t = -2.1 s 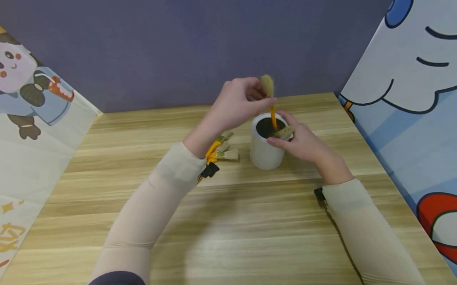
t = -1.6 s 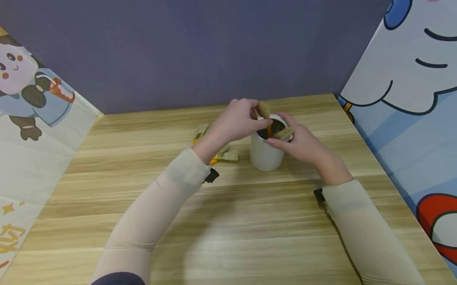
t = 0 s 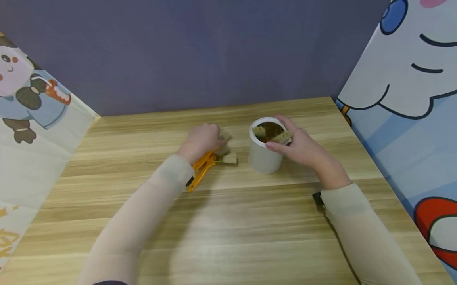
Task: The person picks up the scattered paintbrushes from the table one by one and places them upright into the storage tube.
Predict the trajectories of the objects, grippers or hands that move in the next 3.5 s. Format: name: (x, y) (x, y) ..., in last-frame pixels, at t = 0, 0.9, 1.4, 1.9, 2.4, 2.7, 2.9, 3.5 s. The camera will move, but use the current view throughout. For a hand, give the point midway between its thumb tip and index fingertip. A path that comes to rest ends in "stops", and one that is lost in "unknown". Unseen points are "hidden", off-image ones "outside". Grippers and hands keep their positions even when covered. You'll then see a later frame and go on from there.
yellow-handled paintbrush: (206, 158) (213, 148) (217, 143) (218, 143) (218, 139) (225, 131) (230, 120) (234, 89)
left hand: (222, 143) (225, 143) (226, 140) (224, 144) (224, 129) (225, 121) (224, 112) (241, 78)

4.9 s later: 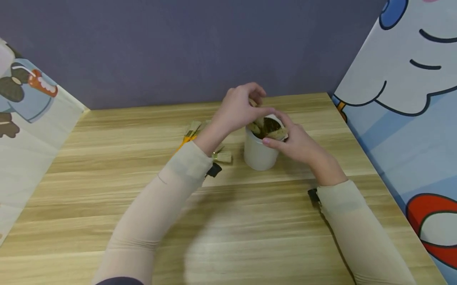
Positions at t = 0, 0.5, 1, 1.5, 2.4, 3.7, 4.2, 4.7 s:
yellow-handled paintbrush: (218, 158) (218, 158) (218, 158) (217, 156) (211, 121) (269, 88) (275, 101) (270, 122)
left hand: (272, 102) (241, 107) (225, 151) (222, 162) (222, 123) (278, 72) (285, 84) (281, 85)

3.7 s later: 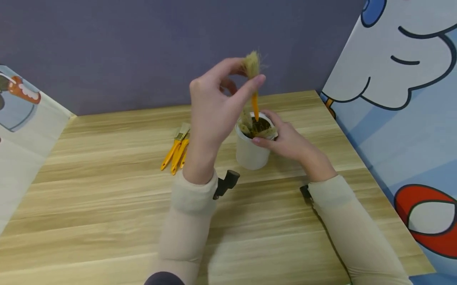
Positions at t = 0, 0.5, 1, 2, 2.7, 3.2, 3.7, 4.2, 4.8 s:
yellow-handled paintbrush: (253, 87) (262, 100) (259, 121) stops
yellow-handled paintbrush: (174, 149) (174, 149) (174, 149) (174, 149) (166, 153) (163, 150) (164, 135) (189, 119) (229, 75)
left hand: (263, 72) (271, 84) (268, 84) (183, 132) (183, 141) (176, 137) (176, 122) (202, 102) (239, 66)

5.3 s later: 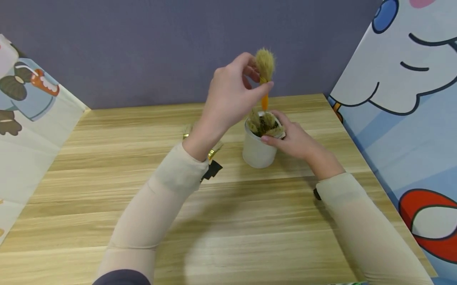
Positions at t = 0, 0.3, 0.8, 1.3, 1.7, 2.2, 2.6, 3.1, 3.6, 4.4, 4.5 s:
yellow-handled paintbrush: (266, 83) (269, 89) (276, 87) (274, 91) (272, 109) (274, 119) stops
yellow-handled paintbrush: (186, 144) (186, 144) (186, 144) (186, 144) (186, 144) (186, 144) (186, 144) (186, 144) (177, 144) (175, 146) (174, 148)
left hand: (269, 76) (273, 83) (279, 80) (280, 86) (278, 103) (258, 97) (206, 121) (186, 139) (183, 138) (185, 137) (187, 137)

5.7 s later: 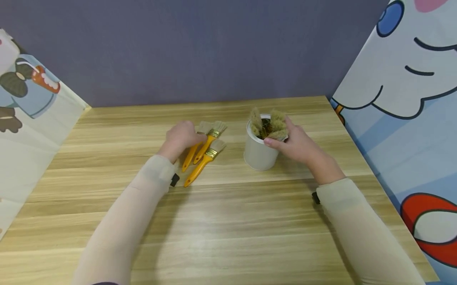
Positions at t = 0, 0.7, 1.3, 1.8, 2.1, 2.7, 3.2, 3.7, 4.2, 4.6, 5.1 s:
yellow-handled paintbrush: (195, 146) (193, 167) (223, 128) (255, 91) (268, 94) (260, 126) (261, 127) (261, 127) (261, 127) (261, 127) hidden
yellow-handled paintbrush: (205, 161) (205, 161) (205, 161) (205, 161) (205, 161) (205, 161) (205, 161) (204, 163) (208, 161) (212, 128) (246, 98)
white cylindrical storage tube: (262, 145) (262, 145) (259, 154) stops
left hand: (200, 140) (197, 159) (226, 124) (260, 85) (271, 91) (261, 113) (230, 126) (216, 158) (221, 166) (220, 117) (247, 87)
right hand: (278, 125) (277, 126) (272, 136) (272, 136) (272, 136) (266, 136) stops

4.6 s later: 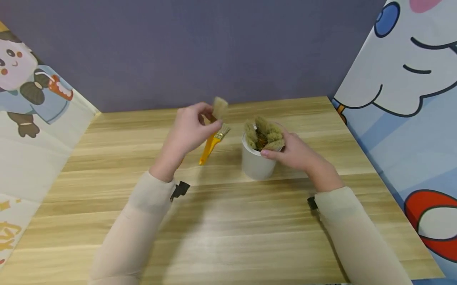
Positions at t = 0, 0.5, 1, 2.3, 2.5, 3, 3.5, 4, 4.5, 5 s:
yellow-handled paintbrush: (214, 129) (244, 100) (251, 126) (257, 137) stops
yellow-handled paintbrush: (216, 141) (216, 141) (216, 141) (216, 141) (216, 141) (216, 141) (213, 138) (209, 129) (213, 88) (237, 75)
left hand: (222, 119) (244, 90) (255, 117) (224, 126) (218, 130) (222, 135) (221, 133) (219, 120) (218, 69) (246, 56)

